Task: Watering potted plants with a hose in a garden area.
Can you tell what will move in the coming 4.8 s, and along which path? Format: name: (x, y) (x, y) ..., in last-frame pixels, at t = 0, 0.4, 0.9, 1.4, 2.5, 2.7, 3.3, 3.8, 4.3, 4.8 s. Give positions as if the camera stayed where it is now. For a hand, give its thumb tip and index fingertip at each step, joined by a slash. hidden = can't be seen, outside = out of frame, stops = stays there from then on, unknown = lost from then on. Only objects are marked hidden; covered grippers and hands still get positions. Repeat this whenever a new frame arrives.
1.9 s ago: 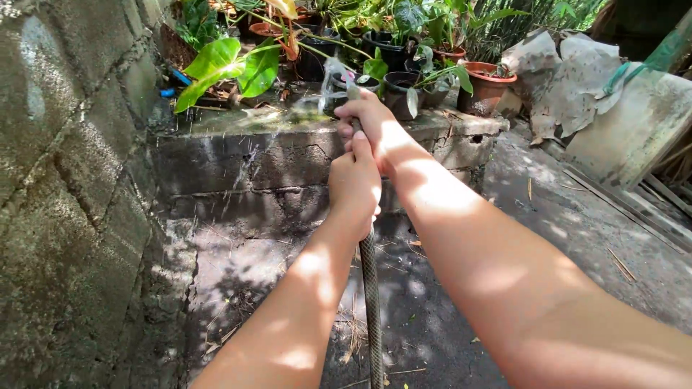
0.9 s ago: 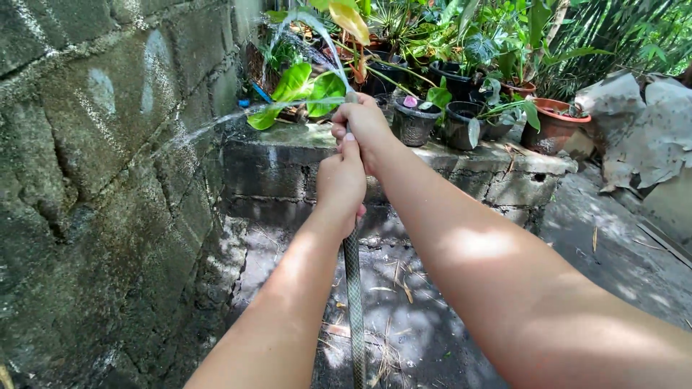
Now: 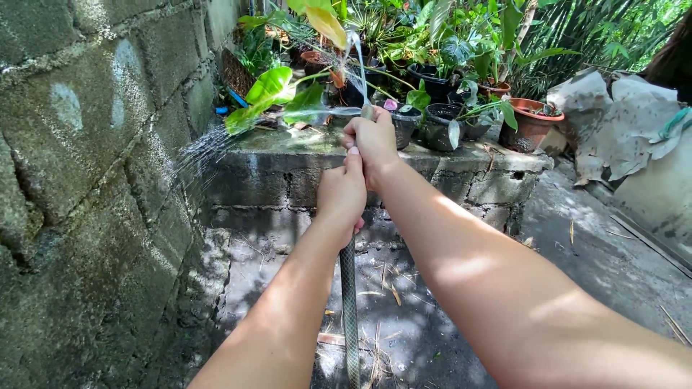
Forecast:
gray braided garden hose: (347, 259) (371, 259) (429, 249) (455, 260) (458, 220) (456, 218) (457, 201) (417, 168) (368, 147) (394, 164)
left hand: (354, 148)/(371, 185) (383, 150)/(395, 191) (458, 148)/(464, 188) (489, 148)/(490, 190) (501, 132)/(496, 167) (500, 131)/(494, 165) (499, 124)/(491, 156) (433, 78)/(437, 110) (373, 55)/(383, 87) (419, 82)/(420, 113)
right hand: (347, 127)/(360, 108) (378, 130)/(390, 113) (456, 125)/(472, 110) (491, 131)/(501, 123) (502, 132)/(518, 126) (501, 130)/(509, 128) (507, 123)/(515, 118) (435, 71)/(444, 60) (374, 50)/(379, 45) (429, 77)/(436, 71)

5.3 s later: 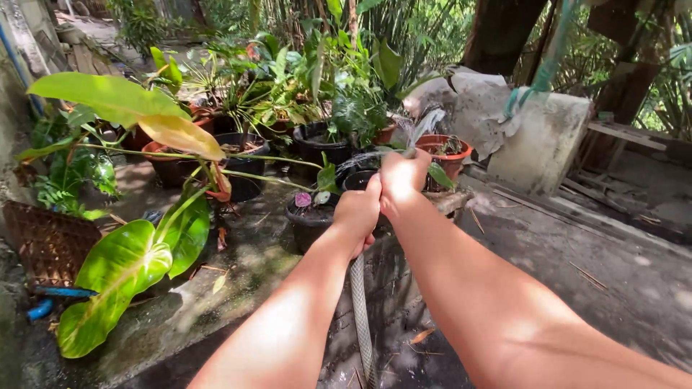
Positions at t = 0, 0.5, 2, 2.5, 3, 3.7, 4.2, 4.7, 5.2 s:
gray braided garden hose: (357, 272) (324, 271) (236, 303) (244, 303) (236, 307) (236, 300) (230, 300) (234, 298) (239, 296)
left hand: (377, 174)/(379, 210) (314, 155)/(327, 195) (214, 191)/(240, 222) (175, 204)/(215, 219) (165, 215)/(209, 232) (179, 198)/(215, 219) (172, 197)/(213, 224) (176, 196)/(215, 223) (183, 189)/(219, 217)
right hand: (393, 157)/(407, 150) (315, 133)/(329, 116) (214, 168)/(211, 178) (164, 191)/(163, 183) (155, 203)/(154, 195) (168, 183)/(170, 173) (163, 181)/(164, 175) (167, 179)/(170, 172) (176, 173)/(179, 166)

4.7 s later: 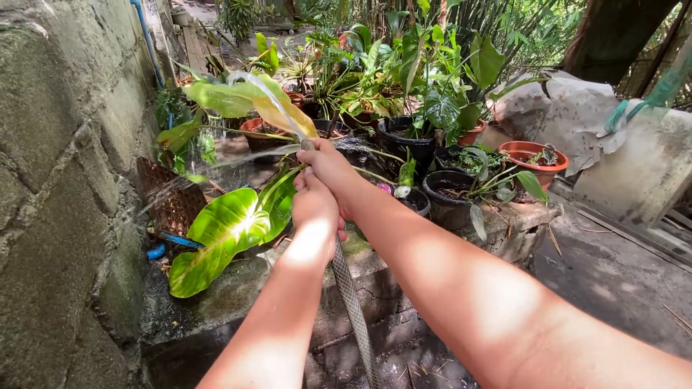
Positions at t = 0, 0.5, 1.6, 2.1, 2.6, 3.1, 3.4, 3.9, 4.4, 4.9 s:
gray braided garden hose: (341, 266) (346, 264) (429, 282) (435, 272) (433, 268) (422, 279) (402, 268) (377, 269) (371, 270) (394, 267)
left hand: (307, 167)/(333, 196) (315, 162)/(339, 191) (421, 177)/(441, 202) (434, 164)/(450, 196) (428, 161)/(447, 197) (406, 173)/(427, 206) (381, 157)/(405, 183) (350, 163)/(377, 185) (342, 163)/(366, 192) (385, 149)/(404, 181)
right hand: (298, 152)/(298, 146) (306, 147)/(306, 142) (414, 163)/(415, 153) (427, 148)/(432, 139) (426, 142)/(430, 133) (399, 158)/(401, 150) (373, 139)/(373, 129) (339, 144)/(337, 133) (330, 147)/(329, 135) (380, 131)/(382, 120)

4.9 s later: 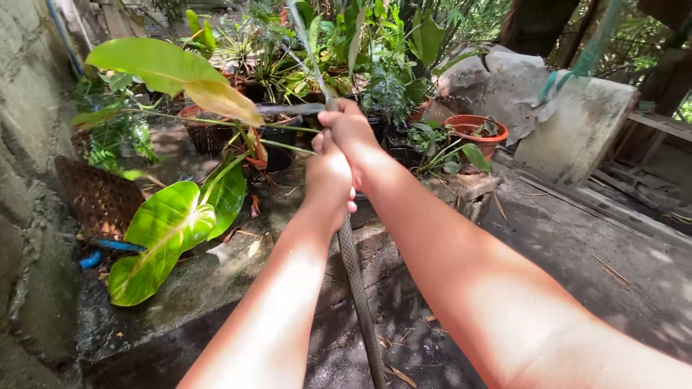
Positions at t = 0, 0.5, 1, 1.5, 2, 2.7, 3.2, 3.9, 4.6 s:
gray braided garden hose: (347, 249) (406, 253) (393, 254) (349, 265) (398, 266) (413, 279) (406, 290) (383, 302) (389, 298)
left hand: (327, 129)/(351, 161) (422, 139)/(437, 169) (388, 140)/(404, 172) (330, 164)/(348, 188) (419, 170)/(422, 196) (443, 190)/(441, 209) (425, 202)/(428, 225) (401, 211)/(403, 235) (400, 205)/(406, 226)
right hand: (321, 111)/(323, 99) (424, 123)/(430, 115) (384, 111)/(393, 103) (317, 169)/(324, 130) (414, 170)/(433, 142) (434, 185)/(452, 160) (417, 201)/(432, 177) (391, 210)/(402, 192) (391, 208)/(392, 205)

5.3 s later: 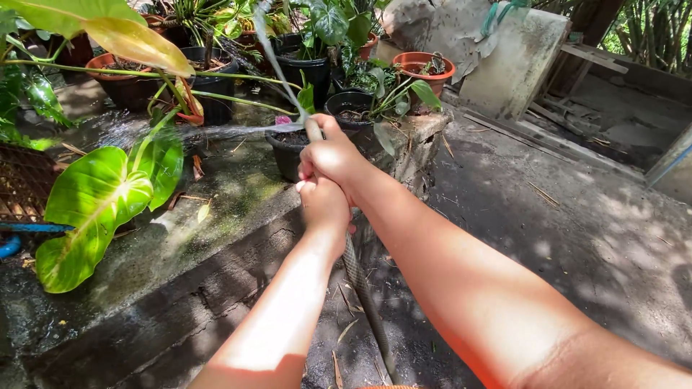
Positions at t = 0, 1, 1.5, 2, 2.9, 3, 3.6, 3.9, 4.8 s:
gray braided garden hose: (350, 257) (339, 279) (330, 243) (306, 263) (299, 261) (300, 261) (303, 269) (304, 275) (306, 277)
left hand: (319, 159)/(330, 179) (340, 206)/(351, 221) (300, 137)/(309, 153) (265, 157)/(279, 164) (268, 156)/(293, 173) (278, 159)/(292, 170) (274, 167)/(286, 182) (257, 175)/(272, 185) (253, 179)/(266, 191)
right hand: (305, 157)/(307, 118) (329, 195)/(326, 191) (287, 140)/(288, 93) (249, 159)/(239, 110) (255, 159)/(255, 107) (261, 154)/(266, 103) (255, 162)/(253, 114) (241, 178)/(227, 123) (235, 187)/(219, 132)

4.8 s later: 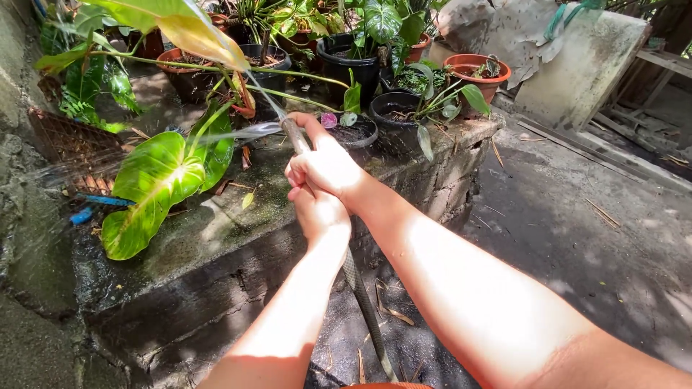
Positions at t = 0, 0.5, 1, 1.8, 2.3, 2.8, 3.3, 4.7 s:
gray braided garden hose: (349, 263) (346, 261) (347, 258) (350, 260) (364, 264) (360, 264) (359, 259) (382, 240)
left hand: (309, 165)/(318, 178) (316, 160)/(317, 168) (319, 157)/(320, 157) (315, 163)/(324, 170) (315, 174)/(320, 183) (338, 170)/(348, 176) (350, 162)/(361, 175) (392, 129)/(408, 158)
right hand: (293, 171)/(282, 119) (293, 168)/(282, 113) (299, 163)/(290, 108) (298, 168)/(287, 116) (303, 180)/(288, 133) (323, 168)/(322, 119) (337, 155)/(338, 109) (380, 127)/(393, 80)

